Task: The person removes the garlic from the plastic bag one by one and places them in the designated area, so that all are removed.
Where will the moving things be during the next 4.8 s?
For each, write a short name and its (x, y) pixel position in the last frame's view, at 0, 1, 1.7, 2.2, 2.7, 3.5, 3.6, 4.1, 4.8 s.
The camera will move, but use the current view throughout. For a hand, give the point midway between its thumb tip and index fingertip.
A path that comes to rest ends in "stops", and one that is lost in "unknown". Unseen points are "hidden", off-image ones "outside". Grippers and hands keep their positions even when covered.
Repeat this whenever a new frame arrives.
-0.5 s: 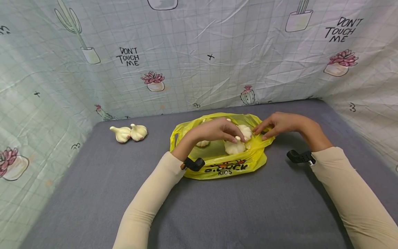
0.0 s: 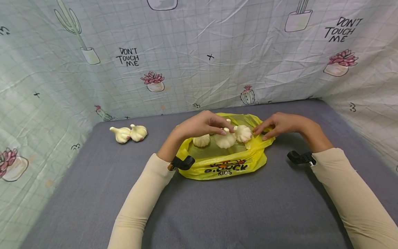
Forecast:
white garlic bulb: (225, 139) (204, 138) (200, 139) (191, 140) (178, 139) (158, 132) (156, 132) stops
left hand: (230, 134) (206, 131) (199, 132) (191, 132) (178, 130) (156, 124) (155, 124) stops

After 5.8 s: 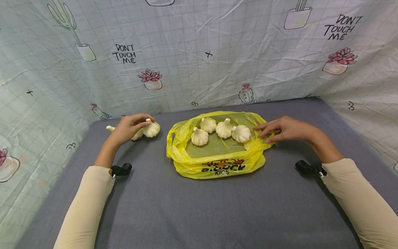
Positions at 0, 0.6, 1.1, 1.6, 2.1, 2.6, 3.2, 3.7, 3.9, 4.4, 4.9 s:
white garlic bulb: (200, 137) (200, 137) (200, 137) (200, 137) (200, 137) (200, 137) (200, 137) (204, 139) (204, 140) (206, 140) (208, 141)
left hand: (150, 121) (151, 122) (150, 122) (156, 117) (177, 120) (193, 119) (196, 129) (201, 131) (201, 131) (204, 133) (206, 136)

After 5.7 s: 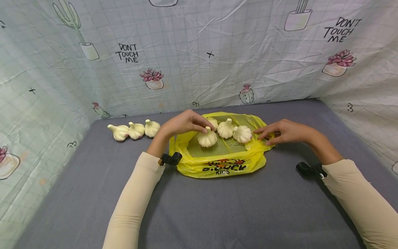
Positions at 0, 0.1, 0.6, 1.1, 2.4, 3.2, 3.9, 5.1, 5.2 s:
white garlic bulb: (207, 138) (206, 138) (198, 137) (193, 137) (179, 137) (169, 139) (152, 143) (132, 146) (131, 146)
left hand: (210, 131) (208, 130) (200, 128) (196, 128) (181, 129) (168, 130) (152, 135) (130, 138) (129, 138)

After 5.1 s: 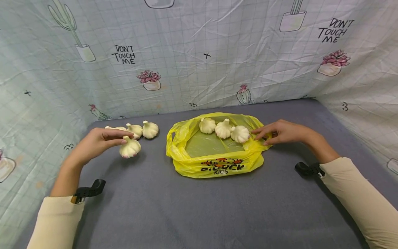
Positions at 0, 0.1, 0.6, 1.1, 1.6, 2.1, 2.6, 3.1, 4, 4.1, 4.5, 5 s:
white garlic bulb: (130, 147) (129, 148) (124, 147) (119, 147) (116, 148) (113, 149) stops
left hand: (128, 140) (127, 139) (121, 139) (115, 139) (112, 141) (109, 142) (107, 142) (105, 142) (110, 138) (113, 135) (134, 130) (153, 132)

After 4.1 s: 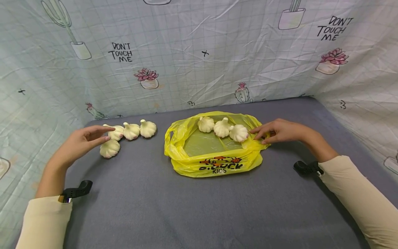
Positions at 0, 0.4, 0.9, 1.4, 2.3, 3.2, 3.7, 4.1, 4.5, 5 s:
left hand: (110, 134) (132, 130) (151, 131) (171, 127) (209, 123) (223, 118) (225, 119) stops

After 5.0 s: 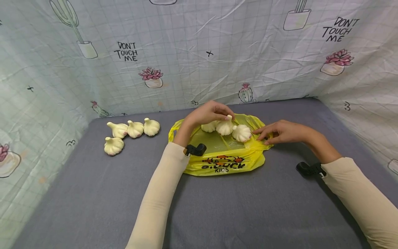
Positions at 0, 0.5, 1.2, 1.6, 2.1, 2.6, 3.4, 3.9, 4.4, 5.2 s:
white garlic bulb: (225, 127) (220, 128) (214, 128) (209, 128) (205, 131) (200, 134) (189, 133) (184, 133) (182, 135) (176, 137)
left hand: (231, 118) (228, 119) (222, 120) (217, 121) (212, 124) (206, 127) (195, 125) (191, 125) (187, 126) (180, 128)

